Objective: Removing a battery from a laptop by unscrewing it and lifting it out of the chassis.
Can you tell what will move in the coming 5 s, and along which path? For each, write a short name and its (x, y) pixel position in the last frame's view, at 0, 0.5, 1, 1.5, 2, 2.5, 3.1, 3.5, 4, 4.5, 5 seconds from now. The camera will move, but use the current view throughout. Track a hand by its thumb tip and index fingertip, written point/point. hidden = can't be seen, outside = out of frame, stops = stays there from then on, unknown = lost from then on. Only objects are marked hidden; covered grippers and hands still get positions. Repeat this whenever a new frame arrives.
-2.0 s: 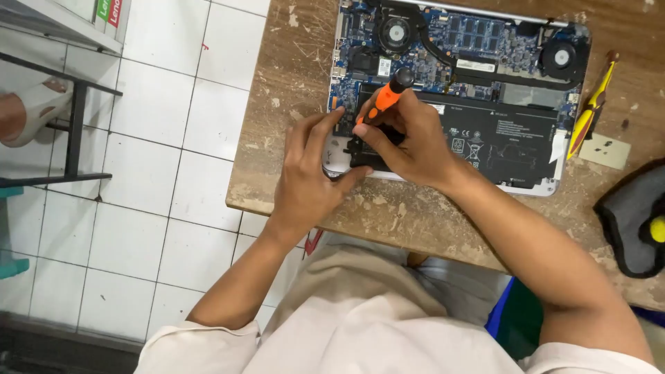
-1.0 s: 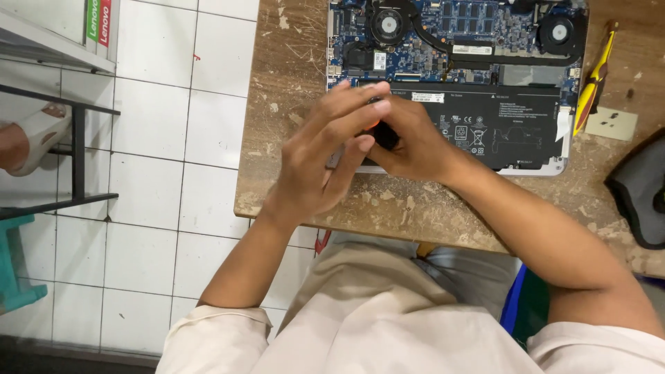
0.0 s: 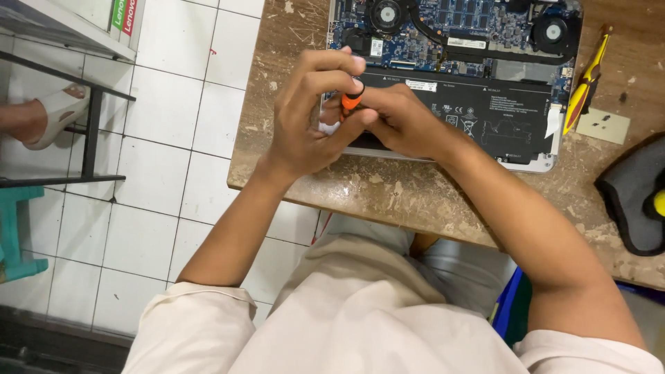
left hand: (369, 112)/(356, 88) (392, 111)/(365, 88) (386, 102)/(372, 88) (383, 105)/(363, 87) (393, 118)/(367, 77) (384, 110)/(363, 69) (351, 92)/(360, 81) (352, 97)/(356, 77) (382, 107)/(358, 75) (364, 93)/(360, 80) (348, 90)/(355, 77)
right hand: (359, 116)/(330, 116) (345, 117)/(346, 115) (349, 113)/(356, 111) (350, 111)/(357, 111) (351, 113)/(344, 109) (355, 109)/(351, 118) (348, 122)/(357, 121) (352, 112)/(341, 108) (349, 112)/(357, 106) (346, 118)/(337, 88) (348, 115)/(340, 105)

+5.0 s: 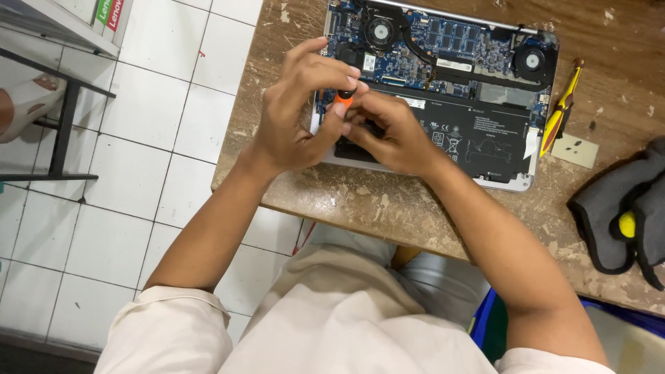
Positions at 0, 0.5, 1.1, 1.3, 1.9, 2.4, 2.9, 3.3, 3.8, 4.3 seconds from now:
left hand: (343, 101)/(350, 89) (348, 113)/(357, 93) (340, 108)/(354, 99) (366, 112)/(355, 99) (372, 140)/(349, 94) (368, 115)/(354, 96) (347, 103)/(354, 94) (354, 117)/(349, 87) (362, 122)/(346, 90) (361, 122)/(342, 96)
right hand: (340, 125)/(333, 115) (341, 126)/(329, 113) (342, 126)/(331, 114) (340, 121)/(348, 117) (341, 123)/(344, 118) (336, 125)/(346, 115) (336, 129)/(337, 111) (345, 120)/(332, 112) (341, 119)/(341, 119) (341, 122)/(334, 119)

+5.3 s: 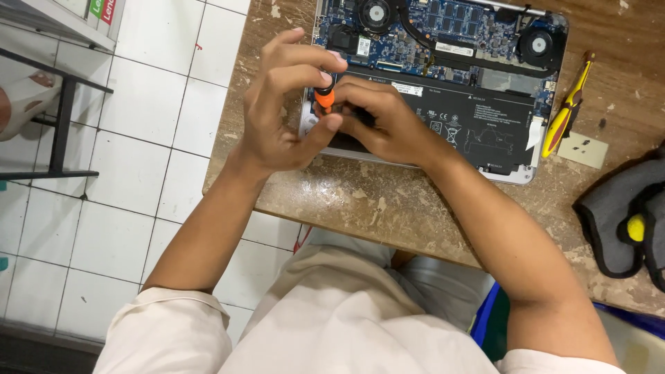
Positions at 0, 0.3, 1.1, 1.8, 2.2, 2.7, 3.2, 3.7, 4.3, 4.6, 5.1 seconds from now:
orange and black screwdriver: (324, 99) (326, 101) (329, 87) (296, 83) (278, 85) (365, 121) (393, 123) (394, 125) (378, 126) (386, 127) (374, 129)
tiny black screw: hidden hidden hidden hidden (337, 112) (432, 114) (535, 121) (593, 130) hidden hidden hidden
left hand: (337, 115)/(324, 86) (343, 100)/(327, 88) (332, 97)/(336, 74) (308, 83)/(263, 62) (280, 85)/(225, 70) (372, 129)/(337, 99) (396, 134)/(376, 111) (391, 135)/(369, 110) (378, 140)/(352, 107) (374, 124)/(376, 101) (367, 142)/(348, 111)
right hand: (329, 116)/(318, 108) (323, 119)/(322, 105) (330, 114)/(316, 100) (323, 121)/(316, 94) (337, 114)/(337, 84) (442, 119)/(435, 106) (534, 120)/(547, 123) (600, 135)/(600, 130) (600, 152)/(588, 145) (605, 151)/(593, 134) (599, 136)/(592, 123)

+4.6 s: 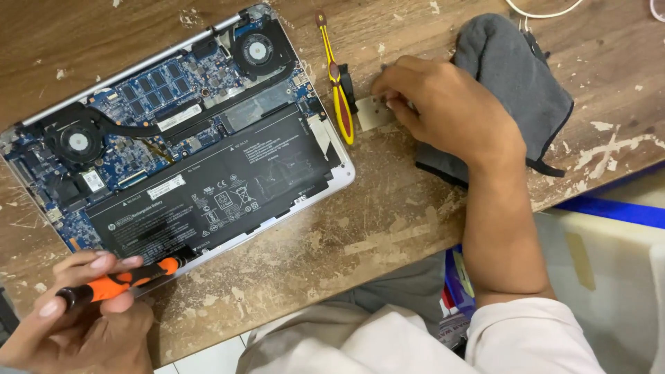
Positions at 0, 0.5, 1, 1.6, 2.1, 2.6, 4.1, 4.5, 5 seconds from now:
orange and black screwdriver: (123, 282) (124, 281) (124, 288) (140, 268) (144, 270) (148, 269) (141, 292) (137, 295) (155, 292)
left hand: (115, 282)/(55, 298) (125, 300)/(63, 304) (132, 289)/(98, 288) (126, 294)/(97, 289) (127, 294)/(104, 286) (126, 297)/(110, 285) (121, 349)/(119, 302) (113, 354)/(107, 305) (111, 343)/(134, 306)
right hand: (399, 102)/(377, 94) (382, 93)/(364, 87) (212, 244)/(201, 244) (173, 274)/(163, 261) (169, 276)/(163, 265) (174, 275)/(173, 263) (157, 299)/(146, 258) (175, 301)/(147, 263) (181, 291)/(159, 263)

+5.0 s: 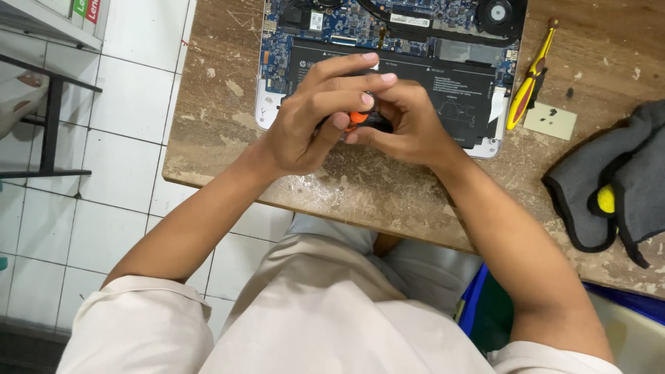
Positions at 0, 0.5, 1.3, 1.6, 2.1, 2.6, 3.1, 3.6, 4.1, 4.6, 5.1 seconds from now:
orange and black screwdriver: (356, 117) (356, 107) (356, 100) (349, 100) (352, 104) (351, 102) (359, 100) (356, 102) (362, 99) (358, 97) (357, 106)
left hand: (341, 120)/(369, 107) (360, 112)/(361, 95) (383, 123)/(362, 84) (368, 107)/(353, 84) (350, 96)/(356, 91) (347, 101)/(358, 87) (359, 109)/(368, 87) (383, 119)/(363, 88) (376, 103)/(369, 92) (357, 96)/(363, 82) (394, 110)/(368, 94)
right hand: (346, 139)/(346, 107) (343, 133)/(338, 111) (350, 115)/(348, 115) (343, 132)/(329, 104) (352, 116)/(351, 124) (352, 115)/(346, 123) (349, 119)/(335, 110) (346, 117)/(341, 111) (347, 108)/(353, 110) (352, 121)/(331, 98) (349, 113)/(341, 117)

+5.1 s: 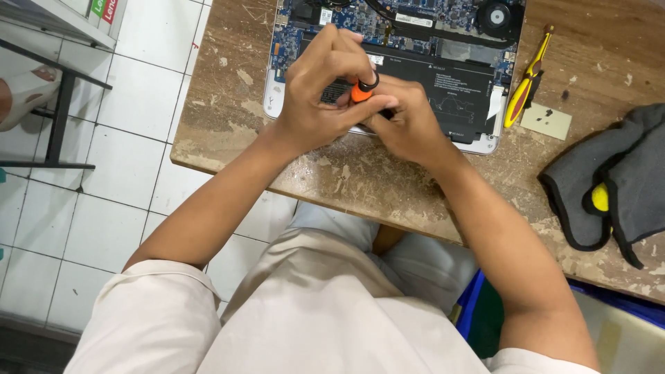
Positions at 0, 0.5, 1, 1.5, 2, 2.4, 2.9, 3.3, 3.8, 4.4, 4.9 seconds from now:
orange and black screwdriver: (361, 93) (353, 88) (354, 93) (358, 95) (358, 97) (349, 98) (353, 100) (354, 82) (360, 86) (377, 84) (368, 91)
left hand: (396, 96)/(371, 79) (375, 85)/(360, 70) (387, 106)/(370, 67) (382, 92)/(362, 83) (366, 98)/(360, 89) (383, 101)/(344, 87) (376, 111)/(350, 95) (365, 87)/(356, 66) (374, 106)/(374, 61) (331, 128)/(331, 119) (336, 144)/(338, 122)
right hand: (353, 102)/(345, 106) (354, 106)/(338, 89) (362, 99)/(342, 109) (350, 97)/(355, 104) (356, 112)/(345, 113) (340, 107)/(339, 105) (355, 113)/(337, 103) (356, 97)/(342, 99) (356, 108)/(349, 97) (357, 107)/(356, 82) (353, 106)/(358, 80)

